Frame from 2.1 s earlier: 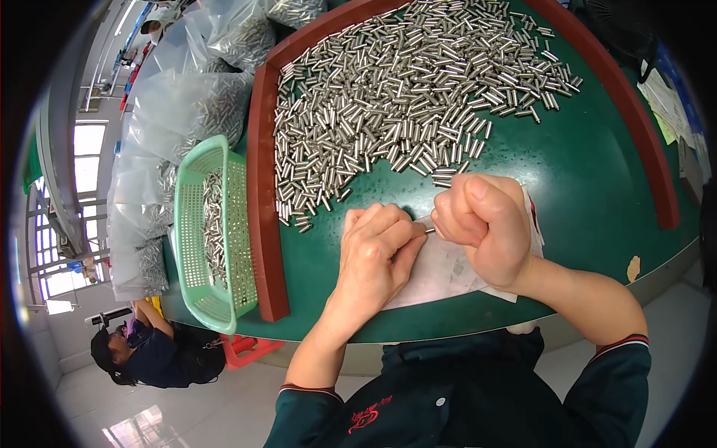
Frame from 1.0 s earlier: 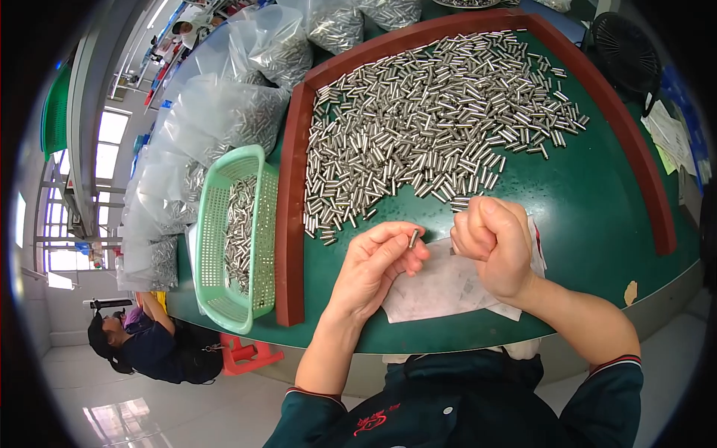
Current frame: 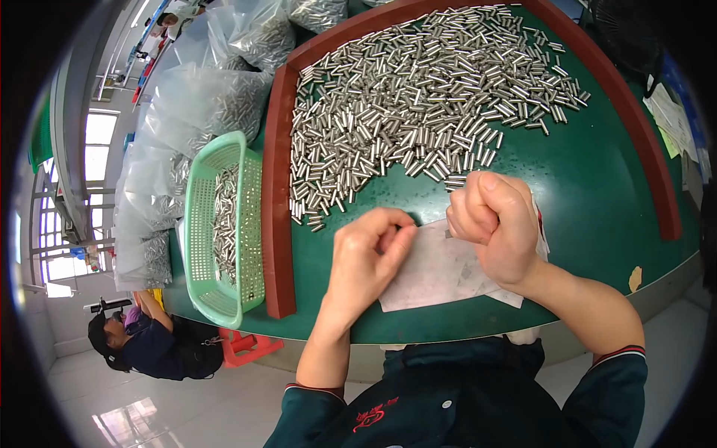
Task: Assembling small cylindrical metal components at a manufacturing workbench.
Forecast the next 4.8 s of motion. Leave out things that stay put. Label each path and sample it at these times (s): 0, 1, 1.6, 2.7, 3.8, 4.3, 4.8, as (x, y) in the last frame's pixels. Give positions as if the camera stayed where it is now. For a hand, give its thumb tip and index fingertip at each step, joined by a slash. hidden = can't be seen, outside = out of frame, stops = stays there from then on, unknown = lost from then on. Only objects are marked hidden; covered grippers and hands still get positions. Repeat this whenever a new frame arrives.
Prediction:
small flat metal hand tool: (449, 234) (446, 235) (448, 233) (470, 218) (454, 237) stops
small metal cylinder: (382, 207) (434, 237) (424, 230) hidden hidden hidden hidden
small metal cylinder: hidden hidden hidden (395, 198) (432, 239) (439, 241) (439, 241)
left hand: (403, 230)/(399, 226) (422, 243)/(419, 239) (409, 236)/(407, 234) (395, 203)/(390, 198) (428, 256)/(414, 245) (427, 249)/(425, 245) (426, 248)/(424, 244)
right hand: (479, 178)/(493, 225) (487, 174)/(495, 227) (494, 178)/(505, 230) (513, 196)/(515, 235) (498, 174)/(506, 229) unknown

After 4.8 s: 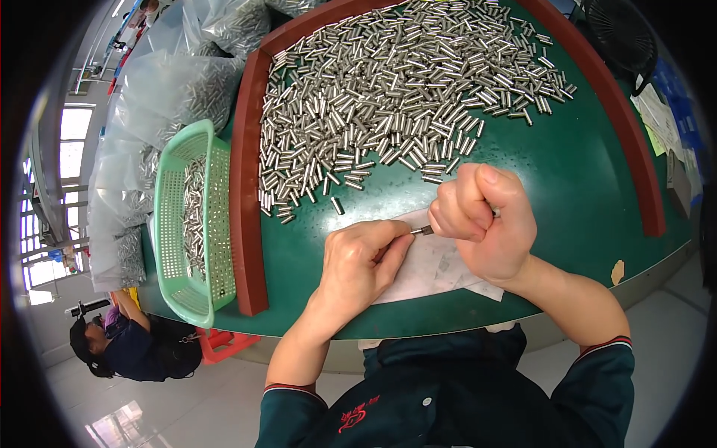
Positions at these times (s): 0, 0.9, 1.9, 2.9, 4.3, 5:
small metal cylinder: (416, 232) (397, 228) hidden hidden hidden hidden
small metal cylinder: (337, 206) (337, 206) (337, 206) (342, 206) (414, 232) (357, 211)
left hand: (402, 239)/(400, 235) (389, 230)/(389, 227) (313, 202)/(311, 216) (340, 216)/(334, 210) (401, 240)/(398, 238) (353, 210)/(363, 207)
right hand: (479, 165)/(487, 221) (463, 179)/(478, 226) (468, 171)/(479, 222) unknown

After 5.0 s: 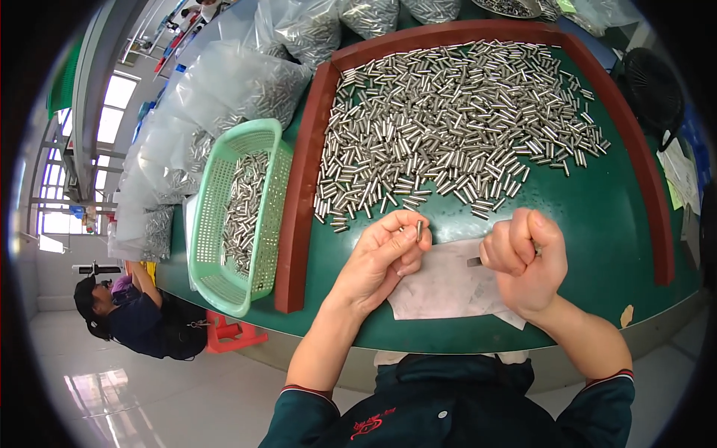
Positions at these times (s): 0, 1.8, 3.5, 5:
left hand: (411, 229)/(420, 228) (444, 257)/(443, 253) (384, 197)/(386, 203) (439, 257)/(439, 254)
right hand: (533, 210)/(529, 258) (524, 211)/(520, 258) (510, 218)/(513, 258) (521, 206)/(518, 253)

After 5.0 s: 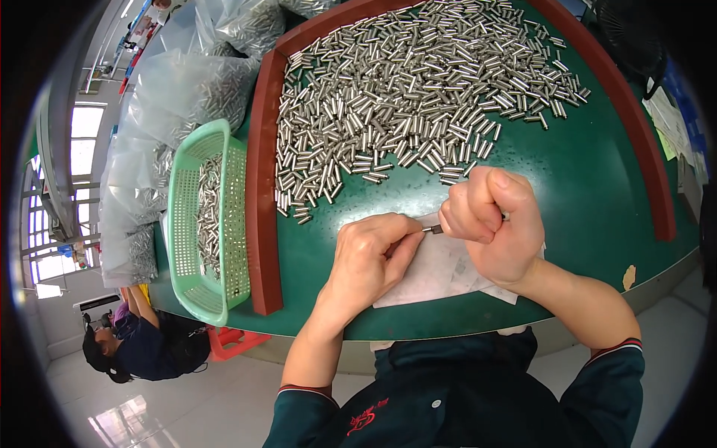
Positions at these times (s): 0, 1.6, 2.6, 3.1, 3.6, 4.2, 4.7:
left hand: (411, 236)/(411, 233) (310, 188)/(324, 199) (411, 249)/(396, 230) (413, 241)/(407, 237) stops

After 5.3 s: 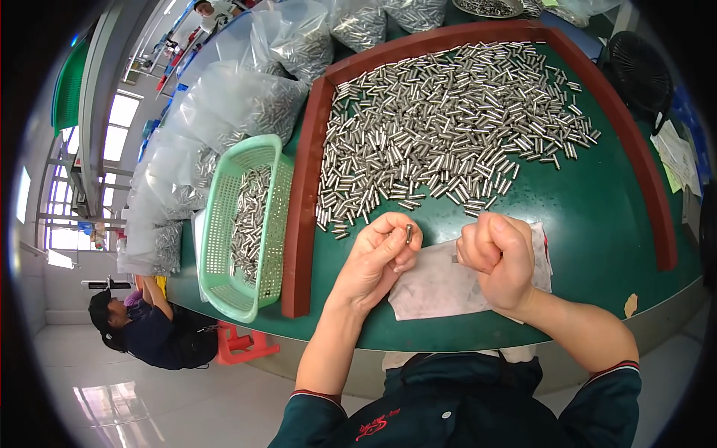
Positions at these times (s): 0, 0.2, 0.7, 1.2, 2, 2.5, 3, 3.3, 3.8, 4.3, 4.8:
small metal cylinder: hidden hidden hidden hidden (446, 256) (445, 256) (445, 255) (413, 236) hidden hidden hidden
left hand: (398, 230)/(408, 231) (394, 222)/(409, 222) (362, 204)/(389, 226) (411, 213)/(388, 208) (431, 264)/(432, 257) (431, 264)/(431, 258) (431, 261)/(430, 259) (401, 236)/(407, 235) (375, 209)/(388, 232) (422, 207)/(398, 209) (426, 263)/(427, 258)

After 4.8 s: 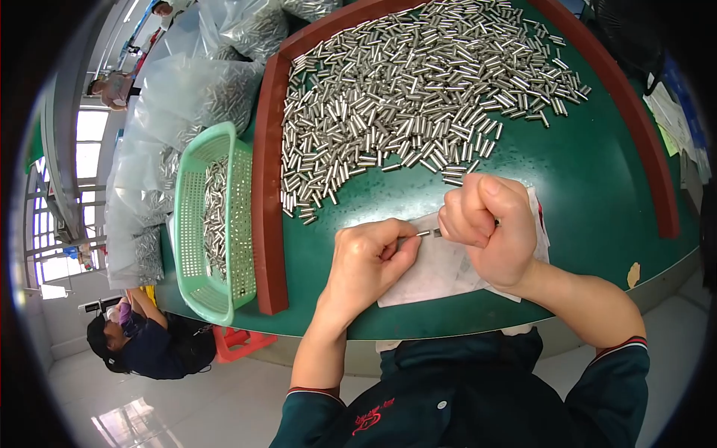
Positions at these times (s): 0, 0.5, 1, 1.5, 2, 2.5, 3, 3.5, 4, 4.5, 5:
small metal cylinder: (423, 233) (426, 231) (425, 231) (387, 178) (374, 177) (406, 200) (427, 230) (428, 228) (428, 228) (425, 226) (384, 192)
left hand: (407, 241)/(407, 236) (409, 241)/(409, 233) (410, 240)/(407, 238) (372, 184)/(374, 183) (361, 175)/(379, 170) (396, 206)/(405, 202) (417, 238)/(410, 230) (416, 232)/(410, 228) (418, 231)/(410, 232) (416, 231)/(408, 226) (369, 191)/(378, 194)
right hand: (476, 182)/(490, 229) (480, 181)/(489, 229) (459, 198)/(472, 245) (467, 186)/(485, 232) (471, 180)/(486, 225) (474, 180)/(486, 228) (486, 175)/(492, 229) (480, 177)/(489, 229) (471, 188)/(480, 237) (473, 180)/(492, 228) (479, 179)/(491, 226)

